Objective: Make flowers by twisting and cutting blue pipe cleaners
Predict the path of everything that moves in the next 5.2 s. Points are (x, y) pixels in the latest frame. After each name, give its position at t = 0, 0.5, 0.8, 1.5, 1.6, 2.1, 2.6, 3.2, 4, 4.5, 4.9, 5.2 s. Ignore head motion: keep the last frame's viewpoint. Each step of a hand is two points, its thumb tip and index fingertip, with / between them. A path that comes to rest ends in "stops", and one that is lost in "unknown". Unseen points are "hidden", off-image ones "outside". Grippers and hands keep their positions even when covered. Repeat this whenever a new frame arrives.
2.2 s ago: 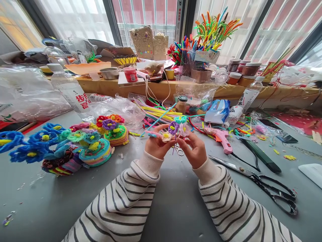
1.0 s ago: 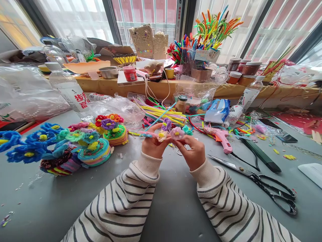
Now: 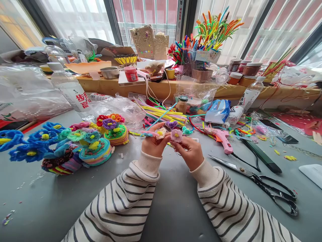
bunch of small pipe-cleaner flowers: (174, 132) (172, 136) (184, 125) (184, 124) (186, 130) (182, 134) (183, 134) (151, 123) (157, 123) (170, 135) stops
left hand: (172, 136)/(164, 124) (172, 136)/(167, 123) (179, 145)/(180, 137) (182, 145)/(183, 152) (183, 147)/(182, 155) (177, 146)/(175, 144) (177, 145)/(178, 143) (149, 125)/(147, 127) (151, 126)/(151, 128) (157, 133)/(160, 132) (154, 132)/(159, 132) (153, 130)/(155, 131)
right hand: (175, 143)/(172, 145) (171, 146)/(169, 147) (179, 139)/(177, 141) (180, 140)/(177, 141) (180, 140)/(176, 143) (178, 143)/(178, 141) (179, 143)/(180, 143) (173, 149)/(173, 138) (178, 144)/(176, 137) (186, 150)/(174, 130) (175, 153)/(169, 137) (173, 153)/(168, 139)

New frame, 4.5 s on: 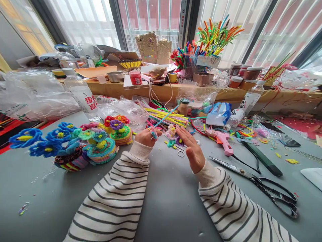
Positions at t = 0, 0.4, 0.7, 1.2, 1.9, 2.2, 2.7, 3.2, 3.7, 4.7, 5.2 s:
bunch of small pipe-cleaner flowers: (172, 136) (174, 136) (173, 136) (164, 118) (161, 117) (162, 121) (157, 137) (153, 123) (164, 143) (143, 125) (145, 124)
left hand: (159, 133)/(162, 133) (157, 132)/(161, 133) (156, 131)/(158, 132) (154, 130)/(151, 130) (150, 125)/(147, 124) (150, 130)/(145, 132) (148, 133)/(147, 131) (144, 126)/(142, 125) (154, 135)/(154, 134) (142, 128)/(139, 131) (140, 130)/(136, 132)
right hand: (187, 149)/(176, 131) (177, 152)/(171, 137) (175, 153)/(170, 139) (190, 139)/(189, 130) (187, 141)/(185, 134) (186, 141)/(184, 135) (182, 143)/(177, 142) (160, 149)/(158, 150) (169, 149)/(167, 150) (171, 155)/(167, 156) (175, 150)/(171, 150)

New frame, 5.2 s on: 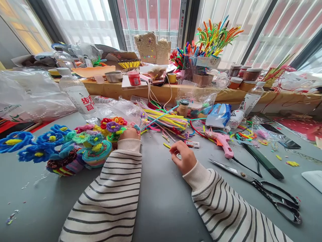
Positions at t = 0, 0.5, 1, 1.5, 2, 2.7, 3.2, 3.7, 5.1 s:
left hand: (139, 132)/(134, 134) (141, 134)/(137, 135) (140, 134)/(136, 136) (141, 135)/(136, 137) (144, 134)/(137, 138) (180, 135)/(181, 125) (180, 138)/(179, 126) (181, 139)/(178, 125) unknown
right hand: (175, 153)/(170, 153) (202, 138)/(199, 136) (255, 133)/(256, 129) (197, 132)/(196, 132) (183, 130)/(182, 126) (185, 128)/(184, 127) (184, 127)/(184, 128) (187, 127)/(186, 128) (224, 123)/(223, 125)

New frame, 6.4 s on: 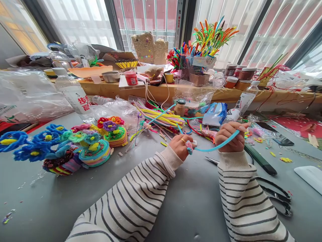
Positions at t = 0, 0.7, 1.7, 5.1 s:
light blue pipe cleaner: (213, 149) (205, 122) (187, 118) (178, 130)
left hand: (195, 148)/(196, 147) (188, 142)/(188, 142) (169, 130)/(166, 125) unknown
right hand: (244, 123)/(242, 131) (197, 133)/(193, 136) (195, 130)/(191, 128) (183, 139)/(183, 143)

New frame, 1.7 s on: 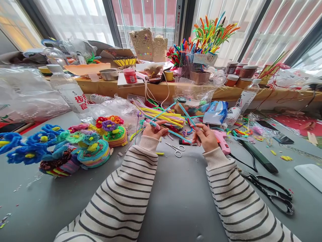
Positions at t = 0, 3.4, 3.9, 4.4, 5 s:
light blue pipe cleaner: (188, 117) (179, 129) (179, 130) (180, 129) (167, 132)
right hand: (196, 129)/(193, 127) (184, 138)/(184, 142) (183, 139)/(183, 144) (182, 139)/(179, 144) (170, 143)/(174, 147)

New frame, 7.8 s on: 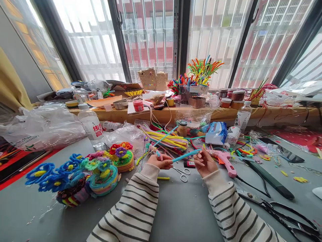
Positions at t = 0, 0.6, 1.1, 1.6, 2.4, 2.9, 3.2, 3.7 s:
light blue pipe cleaner: (185, 156) (188, 166) (180, 181) (154, 148) (161, 138) (164, 133) (165, 120) (162, 146)
light blue pipe cleaner: (164, 138) (164, 138) (164, 138) (164, 138) (169, 134) (170, 127) (171, 124) (176, 154)
left hand: (174, 161)/(172, 160) (181, 183)/(178, 183) (183, 172)/(187, 172) (159, 148)/(162, 150) (162, 142)/(161, 143) (164, 135)/(162, 136) (171, 125)/(171, 129) (169, 146)/(170, 152)
right hand: (203, 147)/(202, 153) (200, 148)/(200, 149) (191, 154)/(188, 155) (176, 166)/(176, 162) (176, 164)/(173, 171) (175, 165)/(172, 172) (177, 163)/(173, 159) (188, 157)/(184, 155)

